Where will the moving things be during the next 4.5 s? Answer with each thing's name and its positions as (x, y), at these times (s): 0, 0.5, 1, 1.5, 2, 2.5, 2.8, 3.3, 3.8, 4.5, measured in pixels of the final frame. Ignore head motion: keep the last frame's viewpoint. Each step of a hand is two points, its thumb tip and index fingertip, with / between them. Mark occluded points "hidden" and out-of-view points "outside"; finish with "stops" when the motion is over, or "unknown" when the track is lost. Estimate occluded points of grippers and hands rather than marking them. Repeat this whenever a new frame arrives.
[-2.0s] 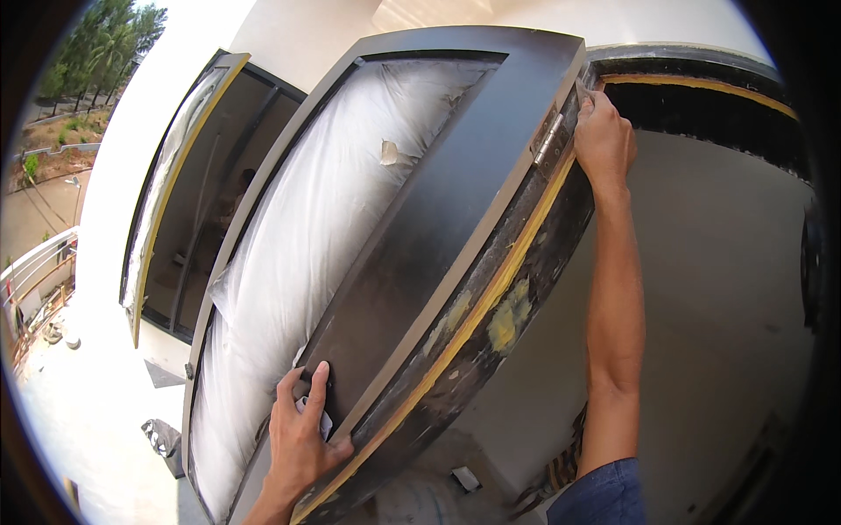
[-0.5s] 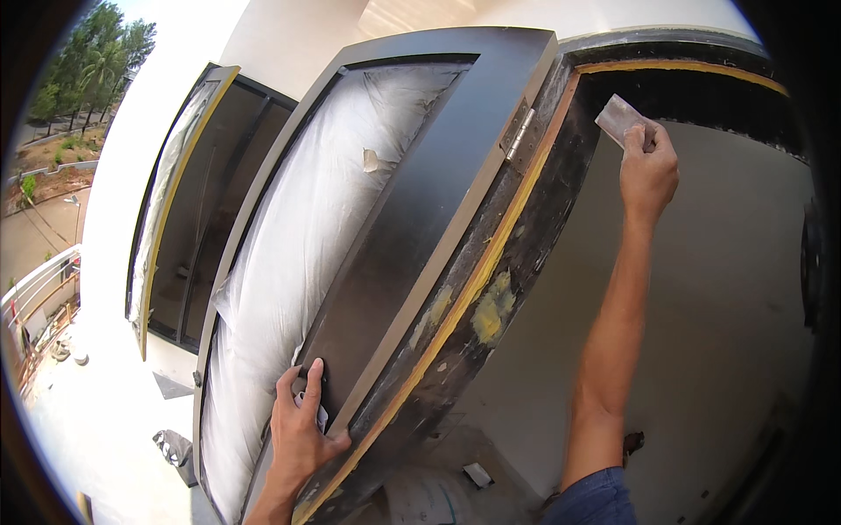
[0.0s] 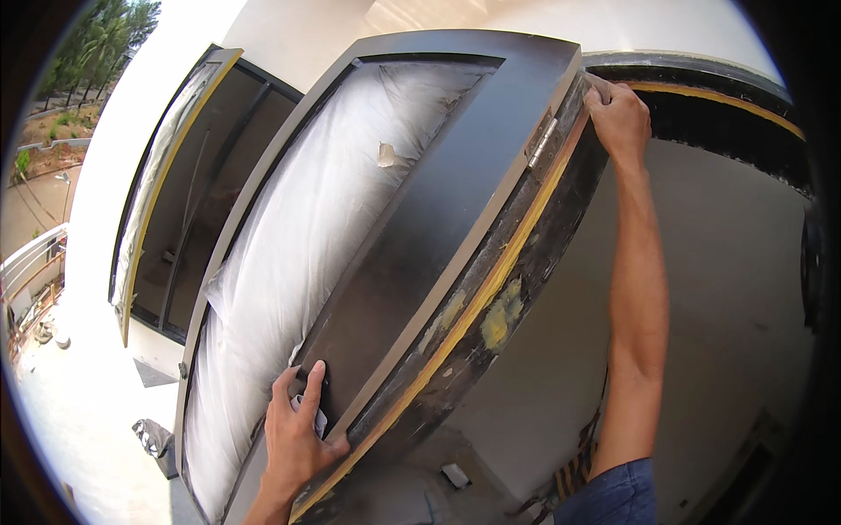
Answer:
worn pale sandpaper piece: (597, 87) (588, 68) (590, 76) (589, 77) (576, 110) (460, 305) (548, 358) hidden hidden hidden
dark reddish sandpaper piece: (313, 416) (312, 419) (314, 417) (314, 417) (305, 418) (302, 416) (307, 418) (330, 389) (316, 393) (308, 409)
left hand: (341, 440)/(318, 363) (338, 443)/(317, 369) (340, 440)/(319, 365) (338, 441)/(316, 366) (323, 438)/(304, 361) (326, 434)/(304, 358) (331, 441)/(313, 365) (355, 413)/(332, 353) (340, 427)/(318, 359) (352, 435)/(315, 355)
right hand: (593, 92)/(596, 76) (591, 75)/(594, 74) (597, 79)/(599, 73) (592, 79)/(597, 81) (573, 116)/(572, 116) (470, 309)/(476, 280) (551, 363)/(542, 356) (425, 431)/(424, 422) (346, 424)/(345, 413) (378, 432)/(375, 422)

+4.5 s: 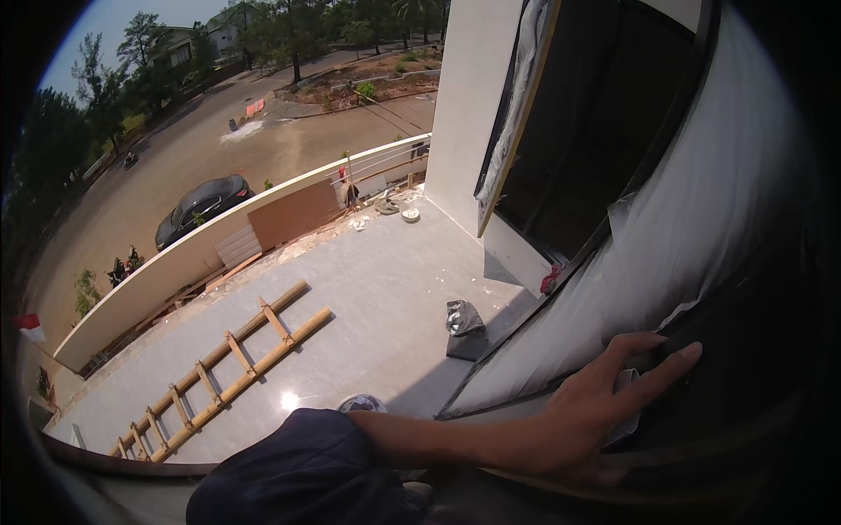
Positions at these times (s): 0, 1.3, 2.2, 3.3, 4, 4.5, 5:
worn pale sandpaper piece: hidden outside (472, 492) (459, 500) outside (691, 481) (717, 449)
dark reddish sandpaper piece: (624, 407) (640, 418) (633, 431) (684, 221) (705, 208) hidden hidden
left hand: (632, 472)/(686, 339) (629, 457)/(707, 349) (638, 433)/(720, 387) (703, 304)/(754, 390) (706, 333)/(727, 421) (497, 333)/(521, 354) (442, 322)/(458, 325)
right hand: (652, 466)/(661, 450) outside (473, 495)/(478, 492) (459, 506)/(468, 505) outside (685, 474)/(717, 490) (710, 451)/(742, 445)

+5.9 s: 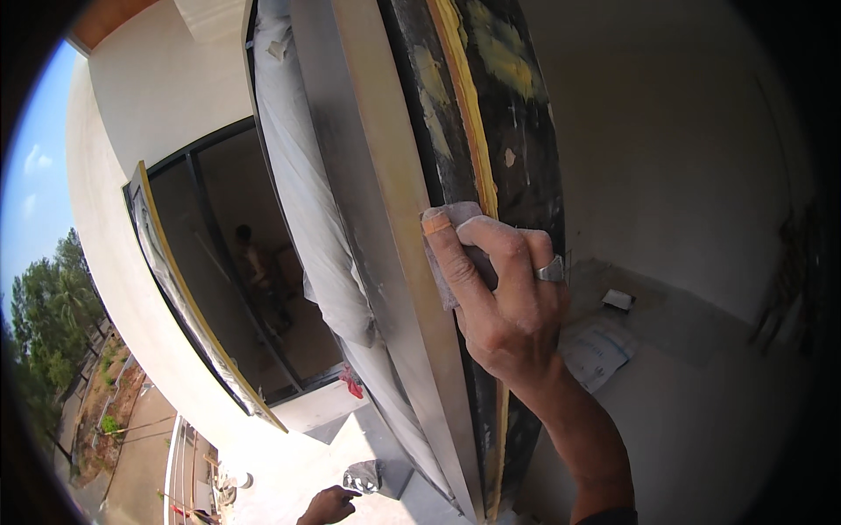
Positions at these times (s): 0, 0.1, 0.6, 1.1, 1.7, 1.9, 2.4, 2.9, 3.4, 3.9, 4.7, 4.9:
worn pale sandpaper piece: (452, 247) (460, 267) (451, 256) (454, 254) (450, 251) (459, 266) (454, 280) (435, 244) (463, 412) (411, 483) outside outside
dark reddish sandpaper piece: hidden hidden hidden hidden hidden hidden hidden hidden hidden (408, 518) outside outside
left hand: (349, 505)/(359, 494) (351, 507)/(360, 496) (352, 509)/(360, 498) (352, 506)/(362, 494) (353, 509)/(362, 497) (353, 509)/(361, 498) (356, 510)/(363, 499) (360, 511)/(369, 499) (385, 489)/(393, 480) (389, 480)/(403, 477) outside/(479, 524) outside
right hand: (461, 264)/(443, 223) (462, 279)/(447, 239) (458, 274)/(441, 229) (461, 270)/(445, 227) (454, 271)/(445, 227) (460, 285)/(452, 244) (450, 289)/(441, 253) (449, 264)/(431, 221) (470, 414)/(455, 385) (440, 488)/(446, 465) (527, 522)/(540, 507) (529, 522)/(538, 514)

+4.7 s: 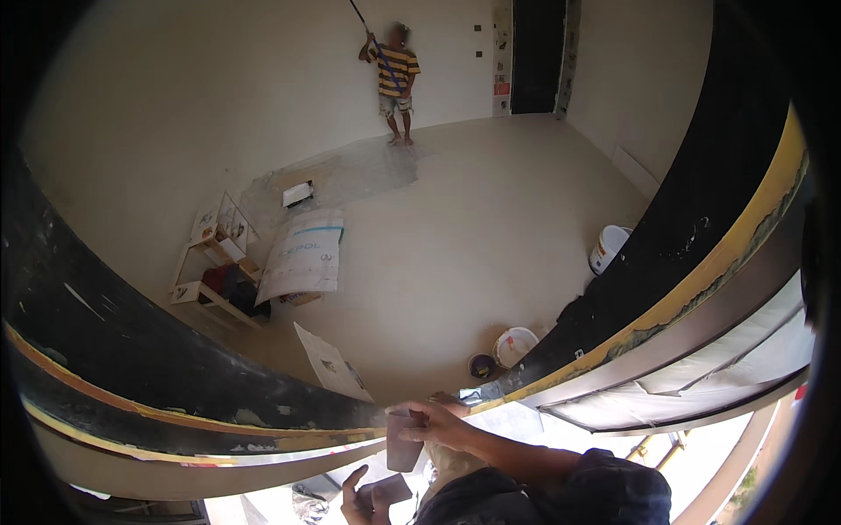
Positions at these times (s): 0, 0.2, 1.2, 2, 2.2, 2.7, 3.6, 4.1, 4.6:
worn pale sandpaper piece: (405, 438) (403, 439) (402, 421) (351, 496) (331, 513) (361, 510) (349, 514) (345, 517) (353, 517)
dark reddish sandpaper piece: (386, 492) (392, 479) (411, 487) (329, 522) outside (326, 495) (342, 497) (345, 506) (346, 503)
left hand: (375, 490)/(374, 478) (387, 474)/(388, 467) (402, 443)/(400, 446) outside outside (363, 523)/(370, 516) (351, 517)/(351, 508) (347, 512)/(349, 505) (355, 510)/(355, 504)
right hand: (399, 436)/(390, 414) (401, 429)/(399, 415) (398, 407)/(407, 412) (357, 504)/(334, 483) (329, 520)/(305, 497) (311, 498)/(311, 495) (329, 499)/(336, 497) (334, 512)/(342, 509) (330, 503)/(338, 499)

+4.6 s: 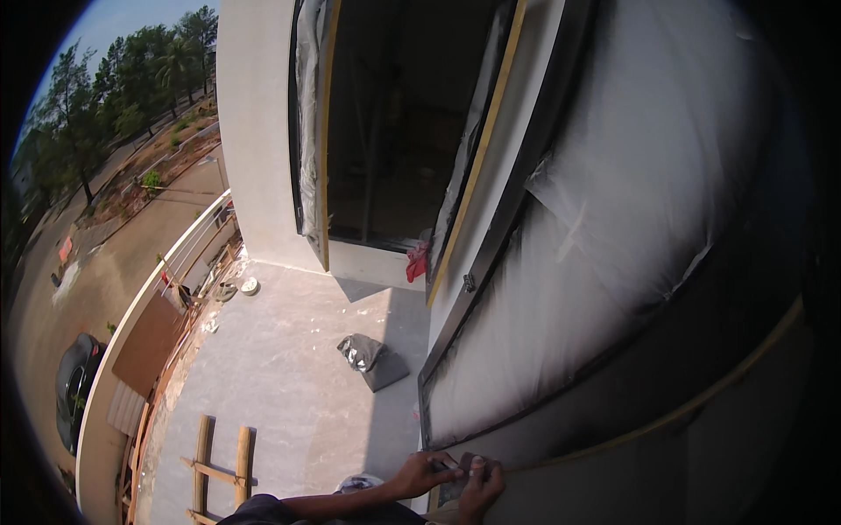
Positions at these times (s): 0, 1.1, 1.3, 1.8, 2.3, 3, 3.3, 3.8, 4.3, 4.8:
worn pale sandpaper piece: (443, 465) (486, 450) (575, 428) (619, 387) (641, 395) (599, 392) (603, 380) (600, 381) (601, 384) (589, 384)
dark reddish sandpaper piece: (473, 471) (609, 465) (623, 451) (652, 412) (650, 432) (756, 314) (765, 302) (760, 318) (757, 326) (762, 314)
left hand: (458, 474)/(454, 469) (499, 456)/(500, 450) (587, 442)/(591, 426) (656, 392)/(642, 391) (673, 394)/(665, 384) (633, 413)/(618, 302) (629, 416)/(614, 310) (629, 415)/(606, 313) (631, 416)/(611, 313) (617, 413)/(606, 313)
right hand: (479, 459)/(476, 463) (611, 459)/(611, 447) (627, 446)/(637, 430) (590, 452)/(635, 437) (634, 442)/(668, 422) (728, 330)/(761, 311) (740, 325)/(769, 296) (737, 336)/(766, 309) stops

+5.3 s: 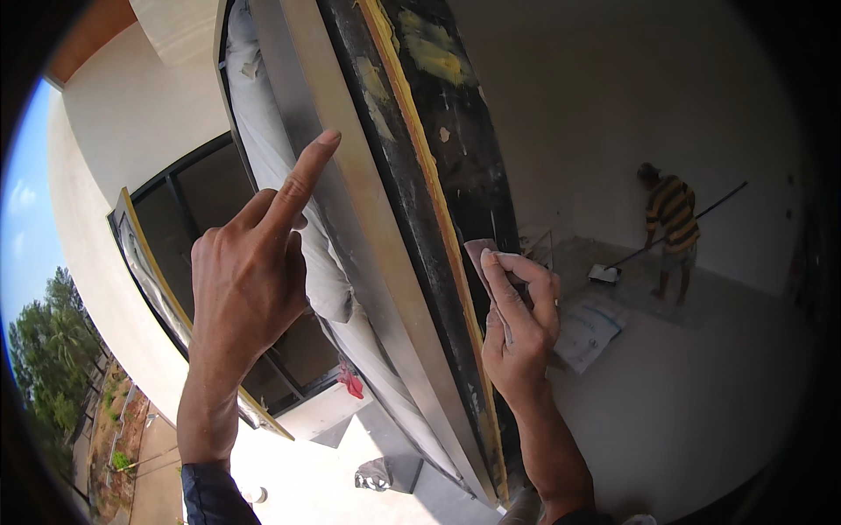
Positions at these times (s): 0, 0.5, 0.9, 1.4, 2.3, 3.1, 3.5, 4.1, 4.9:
dark reddish sandpaper piece: (488, 276) (501, 296) (430, 283) (418, 230) (376, 89) (402, 201) (451, 346) (437, 314) (421, 244)
left hand: (278, 228)/(326, 140) (300, 269)/(381, 216) (316, 362)/(375, 328) (273, 402)/(310, 370) (302, 393)/(342, 357) (233, 202)/(282, 131) (292, 243)/(378, 195) (293, 318)/(367, 293) (258, 330)/(304, 302)
right hand: (488, 298)/(485, 258) (502, 306)/(508, 266) (446, 307)/(434, 275) (417, 260)/(393, 234) (374, 129)/(349, 102) (400, 240)/(376, 211) (446, 368)/(433, 352) (435, 338)/(417, 314) (415, 268)/(392, 237)

